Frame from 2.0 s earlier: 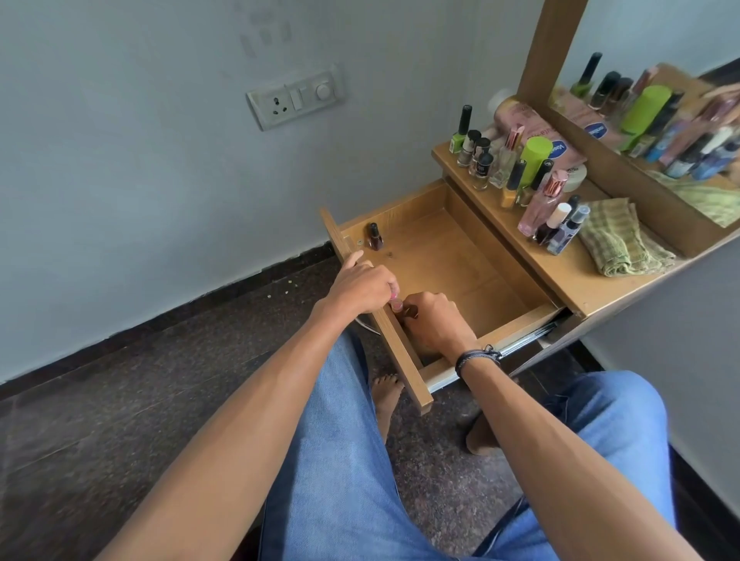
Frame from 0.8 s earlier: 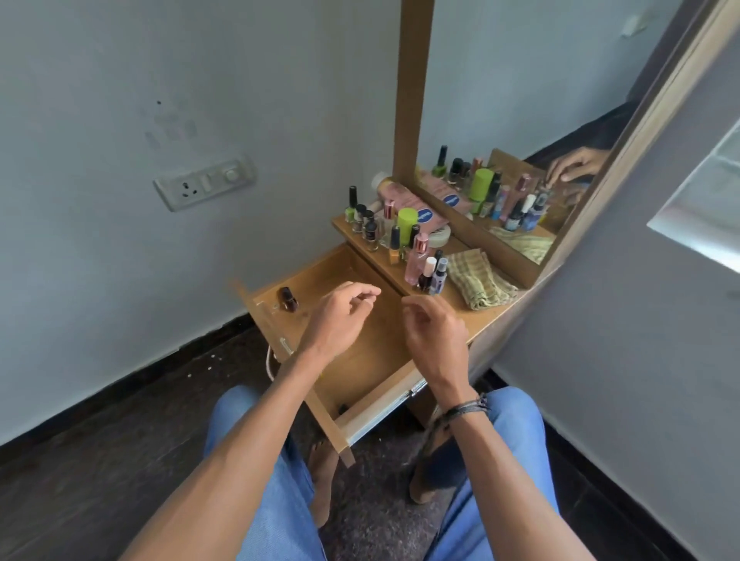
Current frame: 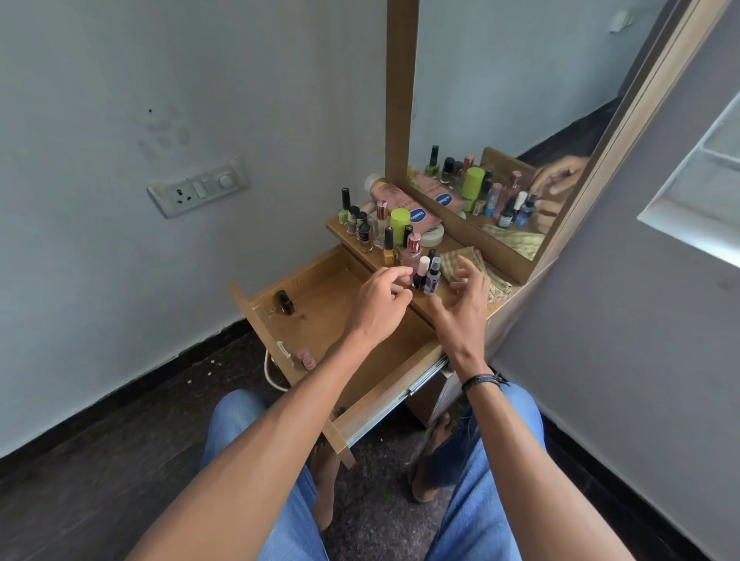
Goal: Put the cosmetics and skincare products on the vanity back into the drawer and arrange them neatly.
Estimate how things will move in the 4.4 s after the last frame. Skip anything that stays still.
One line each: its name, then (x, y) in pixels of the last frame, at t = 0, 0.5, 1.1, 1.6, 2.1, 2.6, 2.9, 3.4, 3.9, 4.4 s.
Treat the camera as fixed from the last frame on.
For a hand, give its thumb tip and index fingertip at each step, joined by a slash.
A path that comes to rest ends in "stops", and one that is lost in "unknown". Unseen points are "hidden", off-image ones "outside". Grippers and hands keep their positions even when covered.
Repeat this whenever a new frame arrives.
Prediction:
dark nail polish with white cap: (421, 273) (421, 273) (421, 272) (418, 277) (392, 292) (330, 318) (303, 323) (286, 307) (289, 301) (292, 305)
small dark spray bottle with grey cap: (432, 276) (432, 278) (432, 275) (430, 281) (405, 296) (353, 325) (353, 338) (350, 349) stops
left hand: (405, 289)/(410, 269) (404, 293)/(411, 271) (402, 299)/(413, 276) (399, 302)/(409, 279) (385, 307)/(388, 294) (335, 323)/(334, 317) (309, 327)/(302, 318) (287, 310)/(280, 301) (282, 301)/(280, 293) (285, 305)/(283, 295)
right hand: (432, 294)/(455, 261) (413, 287)/(430, 272) (421, 286)/(432, 278) (417, 289)/(430, 280) (396, 306)/(402, 292) (344, 339)/(348, 327) (344, 350)/(351, 343) (343, 359)/(348, 345) stops

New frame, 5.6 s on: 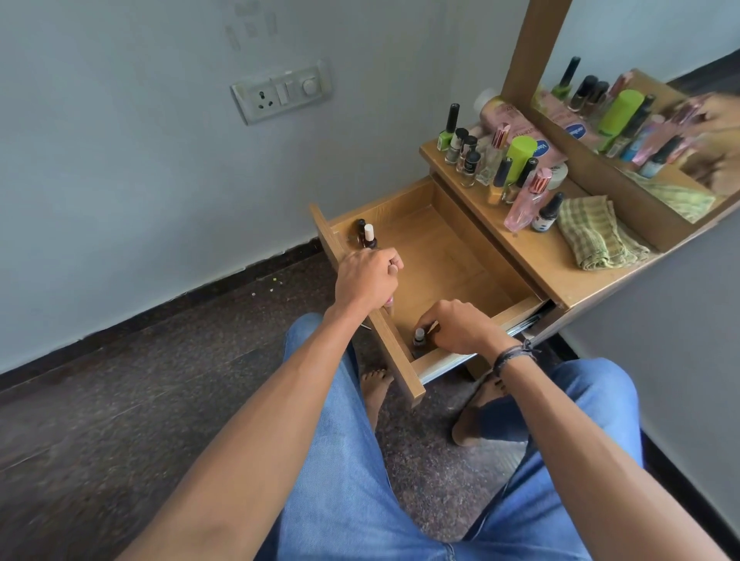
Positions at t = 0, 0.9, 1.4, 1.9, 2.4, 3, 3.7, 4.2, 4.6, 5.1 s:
pink perfume bottle: (527, 202) (527, 202) (527, 202) (527, 202) (527, 202) (478, 214) (418, 239) (417, 235) (415, 234) (408, 238)
black nail polish with white label: (546, 214) (546, 214) (546, 214) (546, 214) (549, 212) (538, 219) (450, 238) (447, 229) stops
left hand: (390, 262)/(399, 264) (390, 261)/(398, 264) (388, 262)/(397, 265) (402, 263)/(410, 263) (530, 224)/(512, 204) (482, 229)/(473, 227) (417, 251)/(407, 248) (418, 245)/(406, 242) (412, 248)/(406, 239) (409, 246)/(405, 233)
right hand: (443, 330)/(416, 331) (448, 330)/(423, 344) (436, 335)/(421, 346) (495, 270)/(482, 262) (540, 227)/(558, 201) (529, 231)/(537, 220) (445, 244)/(450, 234) (447, 232)/(448, 236) (449, 232)/(450, 244) (435, 244)/(431, 238)

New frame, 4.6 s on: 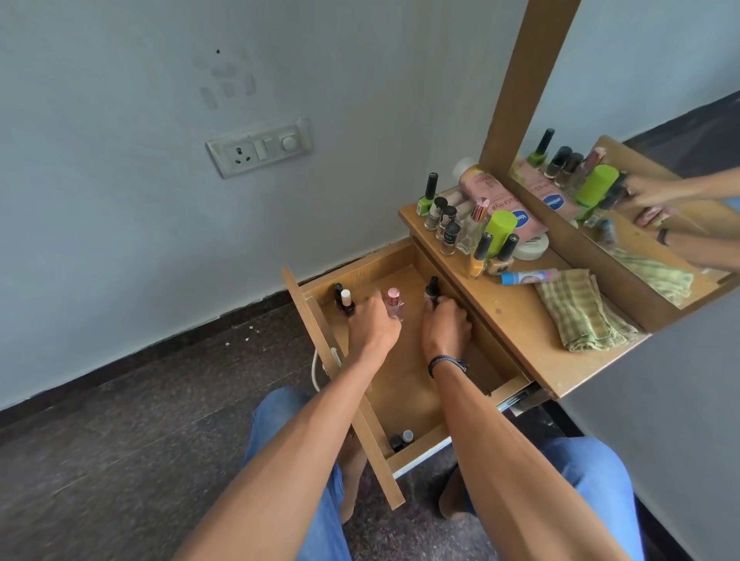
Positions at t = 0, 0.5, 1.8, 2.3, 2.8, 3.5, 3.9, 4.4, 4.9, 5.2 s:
pink perfume bottle: (394, 303) (386, 309) (395, 424) stops
pink lip balm tube with blue cap: (528, 278) (528, 278) (528, 278) (528, 278) (530, 280) (505, 311) (434, 382) (392, 385) (370, 388) (370, 388)
left hand: (391, 317)/(385, 306) (388, 315)/(384, 300) (366, 379)/(400, 372) (358, 396)/(396, 407) (363, 395)/(404, 403) (373, 389)/(409, 385) (381, 386)/(396, 357) (358, 364)/(369, 342) (356, 377)/(372, 354) (359, 380)/(369, 356)
right hand: (430, 297)/(432, 308) (416, 311)/(411, 303) (418, 416)/(392, 411) (426, 404)/(398, 401) (550, 294)/(545, 269) (504, 319)/(503, 296) (429, 390)/(424, 369) (395, 397)/(387, 386) (383, 403)/(378, 388) (380, 398)/(381, 388)

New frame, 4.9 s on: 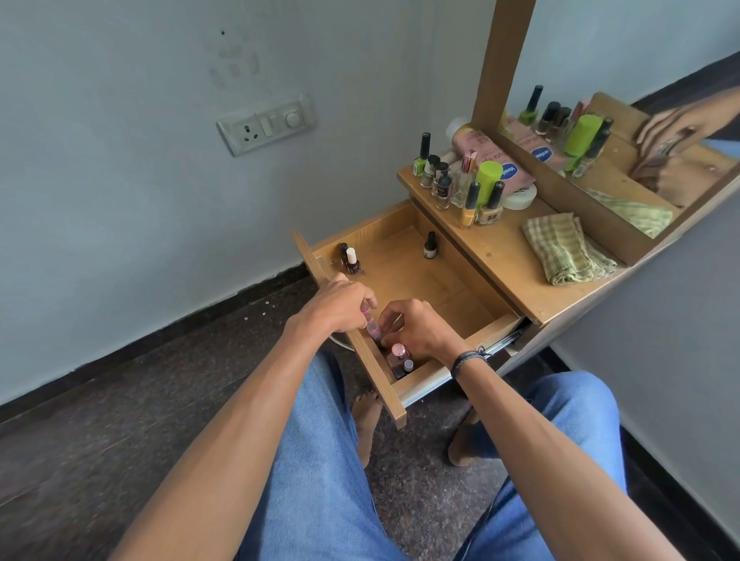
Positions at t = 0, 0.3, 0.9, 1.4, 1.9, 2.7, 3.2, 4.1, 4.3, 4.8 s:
yellow nail polish with black cap: (469, 206) (469, 206) (469, 206) (469, 206) (469, 206) (469, 210) (390, 247) (348, 274) (347, 274) (342, 265)
beige nail polish with black cap: (491, 205) (491, 205) (491, 205) (491, 205) (492, 204) (484, 214) (405, 253) (373, 283) (365, 281) (353, 278)
left hand: (363, 321)/(376, 302) (365, 323)/(373, 304) (351, 318)/(374, 304) (361, 303)/(381, 280) (467, 224)/(450, 206) (471, 220)/(465, 221) (393, 257)/(388, 254) (341, 272)/(346, 266) (347, 271)/(348, 256) (341, 264)/(341, 247)
right hand: (388, 344)/(383, 331) (385, 340)/(385, 331) (387, 337)/(378, 321) (400, 307)/(393, 296) (486, 218)/(503, 198) (475, 229)/(482, 211) (392, 271)/(402, 252) (368, 298)/(370, 288) (358, 296)/(362, 282) (360, 293)/(361, 280)

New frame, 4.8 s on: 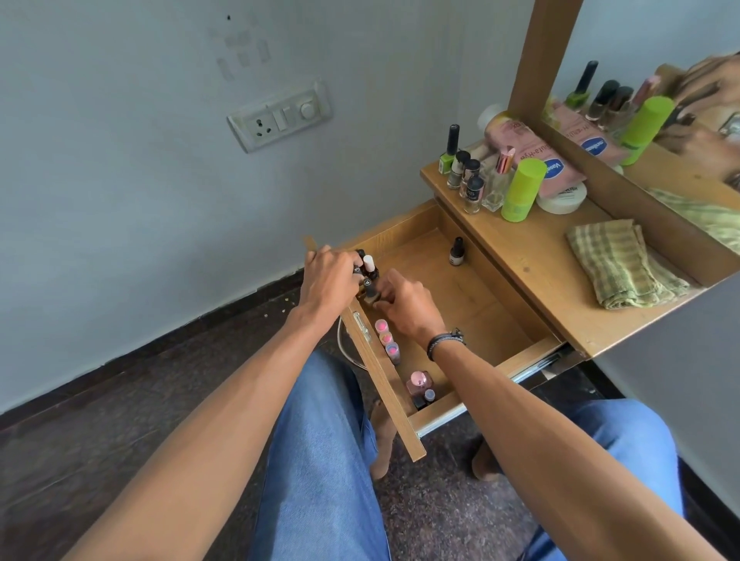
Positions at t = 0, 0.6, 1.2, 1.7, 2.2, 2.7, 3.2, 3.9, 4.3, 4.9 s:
yellow nail polish with black cap: (358, 275) (352, 268) (346, 264) stops
beige nail polish with black cap: (370, 290) (360, 282) (354, 272) stops
lime green bottle: (523, 190) (523, 190) (523, 190) (523, 190) (523, 190) (523, 190) (523, 190) (522, 189) (525, 193) (451, 271)
clear nail polish with dark label and black cap: (473, 194) (473, 194) (473, 194) (473, 194) (473, 194) (473, 194) (473, 194) (471, 195) (466, 196) (407, 258)
left hand: (357, 275)/(357, 255) (339, 278)/(347, 254) (339, 275)/(336, 241) (341, 275)/(338, 243) (340, 275)/(340, 245) (340, 275)/(340, 247) (382, 250)/(383, 213) (482, 203)/(474, 182) (478, 200)/(466, 189) (419, 262)/(410, 256)
right hand: (378, 304)/(379, 291) (366, 291)/(371, 291) (360, 280)/(381, 293) (375, 284)/(380, 279) (377, 282)/(376, 280) (392, 286)/(387, 284) (527, 211)/(565, 200) (511, 205)/(530, 197) (512, 211)/(531, 210) (442, 288)/(462, 283)

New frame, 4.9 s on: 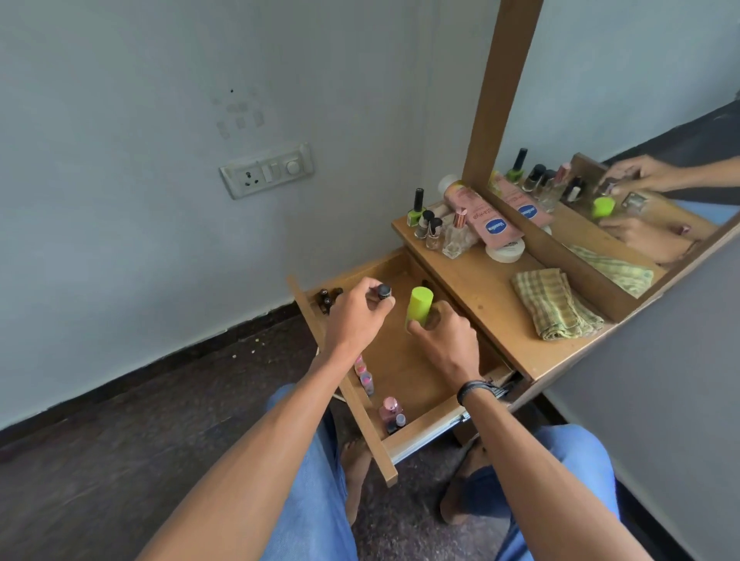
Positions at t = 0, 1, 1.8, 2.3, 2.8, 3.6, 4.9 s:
lime green bottle: (419, 308) (430, 302) stops
clear nail polish with dark label and black cap: (380, 295) (372, 308) (389, 280) (389, 276) (389, 275) hidden hidden
clear nail polish with black cap: (432, 234) (432, 234) (432, 234) (432, 234) (432, 234) (432, 234) (404, 247)
left hand: (391, 299)/(383, 294) (376, 309)/(374, 302) (392, 281)/(385, 269) (392, 276)/(384, 264) (391, 279)/(383, 260) (402, 267)/(398, 258) (411, 252)/(401, 255)
right hand: (411, 322)/(428, 318) (420, 319)/(423, 333) (410, 336)/(412, 332) (407, 335)/(409, 333) (407, 334)/(408, 331) (447, 241)/(470, 221) (459, 246)/(469, 240)

